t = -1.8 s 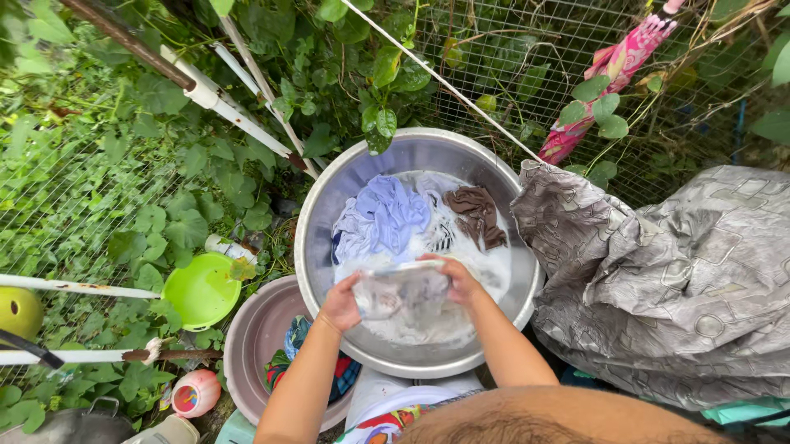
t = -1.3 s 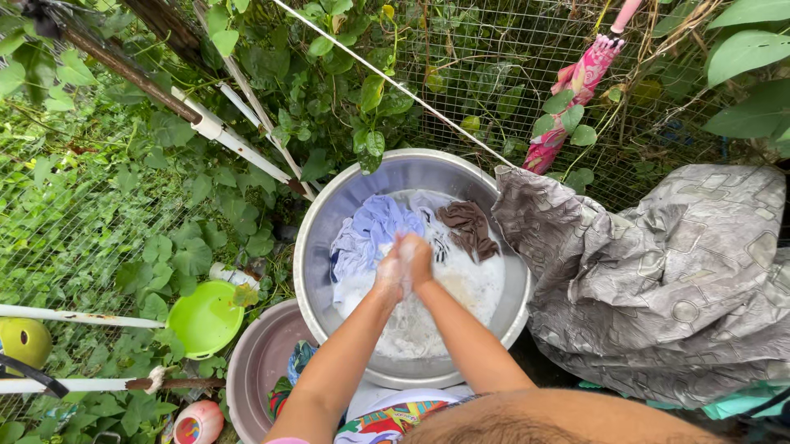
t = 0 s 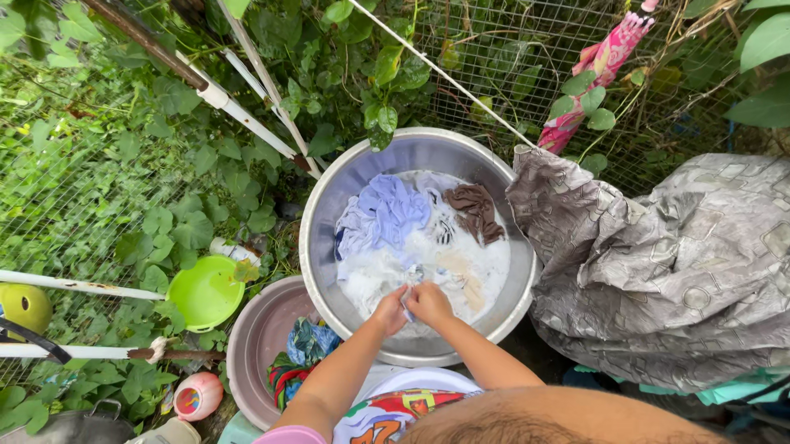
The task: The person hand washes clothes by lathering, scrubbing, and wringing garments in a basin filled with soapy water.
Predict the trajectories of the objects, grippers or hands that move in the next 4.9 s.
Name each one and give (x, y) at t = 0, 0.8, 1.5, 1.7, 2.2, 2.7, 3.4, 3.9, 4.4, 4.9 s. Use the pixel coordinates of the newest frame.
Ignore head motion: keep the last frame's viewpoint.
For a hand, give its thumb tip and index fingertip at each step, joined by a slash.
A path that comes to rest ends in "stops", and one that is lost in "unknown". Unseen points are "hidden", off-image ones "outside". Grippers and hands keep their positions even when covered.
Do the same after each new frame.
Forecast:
white cloud-print garment: (410, 296) (400, 296) (428, 245) (435, 250) (428, 261) (418, 253) (432, 275) (400, 281) (370, 263) (408, 262)
left hand: (407, 279)/(421, 285) (397, 261)/(402, 269) (410, 263)/(403, 259) (399, 261)/(394, 256) (407, 236)/(421, 238) (417, 225)/(429, 233) (377, 254)/(381, 262) (385, 273)/(395, 277) (327, 249)/(363, 243) (397, 236)/(404, 239)
right hand: (408, 303)/(416, 299) (406, 289)/(403, 287) (480, 245)/(474, 243) (478, 232)/(481, 237) (382, 262)/(384, 263) (423, 222)/(425, 233) (531, 236)/(531, 258) (423, 290)/(421, 257) (384, 261)/(385, 245) (414, 212)/(411, 223)

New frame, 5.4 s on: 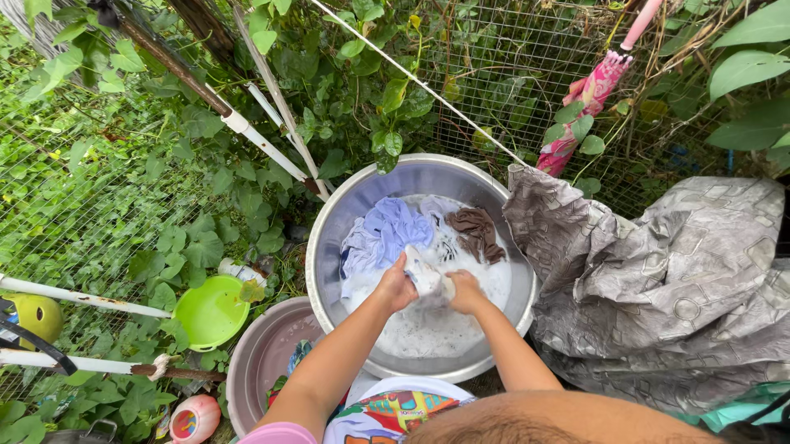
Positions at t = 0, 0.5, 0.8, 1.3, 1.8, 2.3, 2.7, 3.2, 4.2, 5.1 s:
white cloud-print garment: (427, 277) (404, 267) (414, 274) (416, 284) (408, 273) (415, 272) (406, 273) (406, 283) (411, 288) (404, 295)
left hand: (402, 255)/(426, 259) (377, 244)/(405, 249) (401, 249)/(419, 254) (403, 255)/(416, 264) (392, 237)/(418, 249) (401, 262)/(387, 270) (409, 275)/(406, 265) (401, 248)/(395, 237) (402, 214)/(420, 224) (404, 250)/(411, 248)
right hand: (448, 298)/(449, 275) (424, 256)/(425, 241) (387, 269)/(392, 265) (426, 273)/(425, 280) (457, 292)/(459, 299) (431, 264)/(434, 261) (417, 258)/(407, 245) (427, 235)/(422, 233) (378, 229)/(400, 235) (402, 256)/(402, 255)

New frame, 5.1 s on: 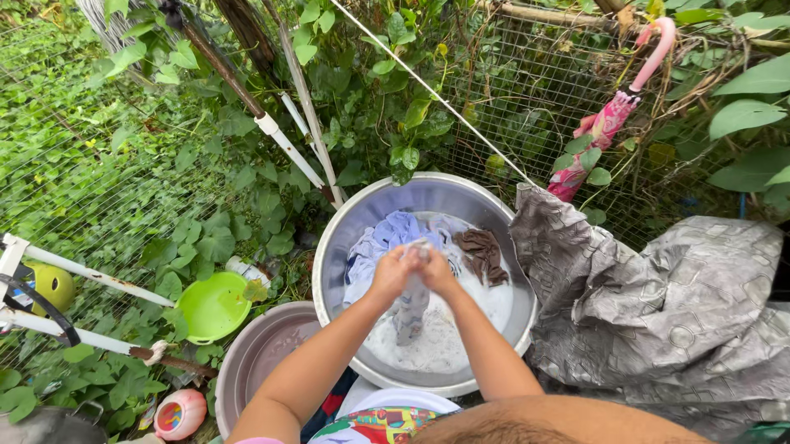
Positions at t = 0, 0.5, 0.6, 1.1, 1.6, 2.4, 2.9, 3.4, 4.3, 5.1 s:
white cloud-print garment: (411, 296) (432, 290) (425, 291) (420, 294) (427, 284) (434, 284) (431, 266) (398, 292) (433, 310) (427, 333)
left hand: (417, 251)/(423, 251) (390, 270)/(409, 275) (395, 271)/(412, 279) (415, 268)/(424, 278) (405, 262)/(408, 270) (427, 255)/(444, 266) (411, 209)/(419, 227) (405, 282)/(408, 267) (417, 329)/(422, 326) (422, 330)/(431, 321)
right hand: (413, 259)/(413, 259) (387, 276)/(400, 278) (369, 292)/(389, 301) (417, 259)/(419, 271) (442, 275)/(437, 270) (447, 263)/(444, 264) (435, 287)/(434, 289) (401, 268)/(400, 260) (440, 332)/(440, 321) (438, 336)/(435, 334)

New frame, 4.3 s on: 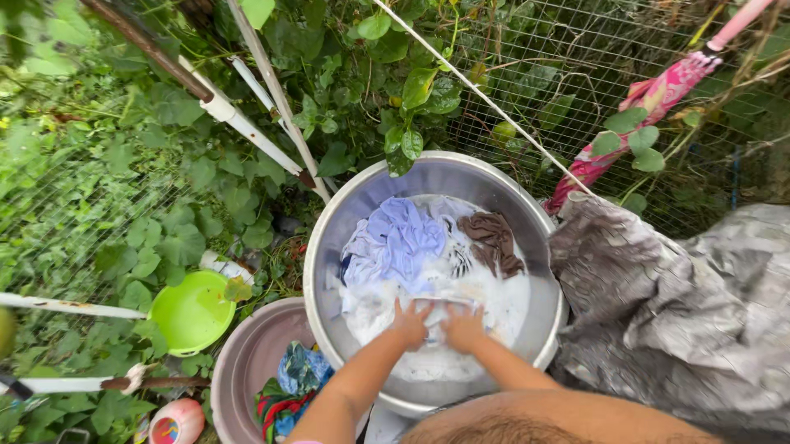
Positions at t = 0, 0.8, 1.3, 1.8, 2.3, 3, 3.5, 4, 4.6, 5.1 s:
white cloud-print garment: (436, 314) (431, 339) (452, 320) (455, 369) (481, 435) (460, 411) (486, 301) (486, 325) (466, 328) (463, 326)
left hand: (421, 339)/(425, 334) (425, 336)/(434, 323) (402, 296)/(392, 293) (354, 264)/(328, 249) (332, 232)/(312, 209) (451, 246)/(423, 198) (427, 269)/(437, 256) (506, 329)/(495, 302) (459, 285)/(467, 277) (475, 289)/(472, 274)
right hand: (446, 339)/(445, 325) (444, 342)/(440, 338) (514, 319)/(521, 311) (578, 257)/(608, 235) (624, 193)/(704, 169) (407, 238)/(418, 207) (566, 279)/(572, 274) (494, 295)/(469, 292) (498, 309)/(464, 298) (444, 319)/(434, 312)

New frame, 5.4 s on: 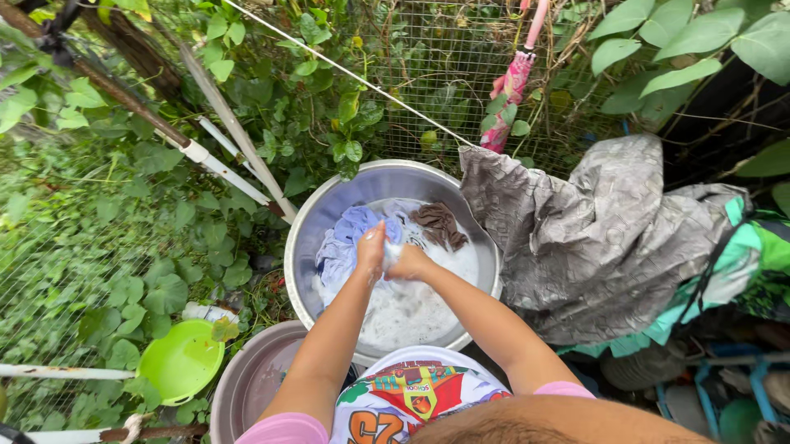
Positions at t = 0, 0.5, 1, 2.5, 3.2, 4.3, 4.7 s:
white cloud-print garment: (390, 255) (392, 282) (432, 296) outside hidden hidden hidden
left hand: (381, 222)/(386, 237) (388, 250)/(392, 260) (426, 269)/(424, 271) (410, 340)/(403, 333) (359, 308)/(356, 307) (359, 307)/(359, 313) (376, 307)/(366, 301)
right hand: (386, 279)/(389, 268) (403, 295)/(400, 289) (435, 312)/(444, 295) outside (430, 325)/(430, 327) (427, 316)/(436, 316) (428, 316)/(425, 302)

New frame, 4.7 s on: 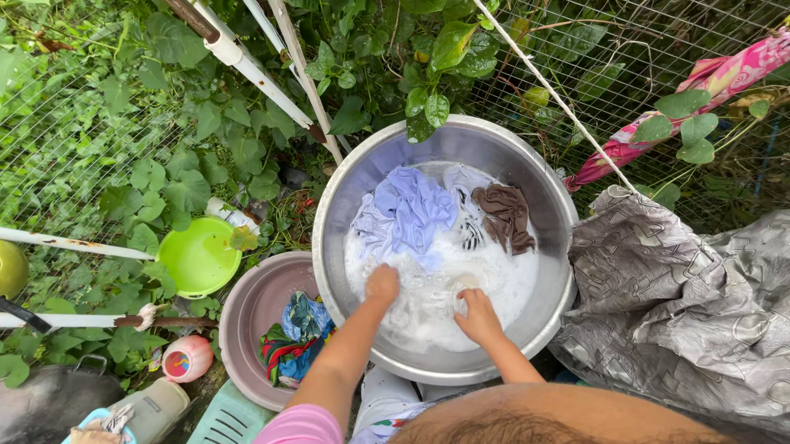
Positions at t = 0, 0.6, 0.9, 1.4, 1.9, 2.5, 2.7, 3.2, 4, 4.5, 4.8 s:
small grey cloth: hidden (416, 248) (405, 236) (403, 208) (418, 220) stops
small white garment with blue trim: hidden hidden (423, 265) (433, 248) (439, 278) (439, 286) (446, 296) (437, 299) (420, 307) (431, 302) (434, 312)
left hand: (402, 278)/(393, 266) (411, 255)/(403, 247) (392, 228)/(397, 226) (381, 216)/(390, 212) (431, 277)/(429, 257) (428, 283)/(424, 270) (417, 303)/(419, 293) (418, 292)/(423, 290) (404, 311)/(410, 286) (426, 317)/(426, 310) (422, 323)/(424, 316)
right hand: (459, 316)/(461, 298) (453, 307)/(456, 298) (427, 267)/(436, 241) (435, 235)/(432, 222) (428, 267)/(426, 250) (451, 284)/(454, 270) (464, 292)/(464, 283) (444, 309)/(441, 284) (425, 330)/(450, 307) (445, 321)/(441, 315) (451, 324)/(453, 321)

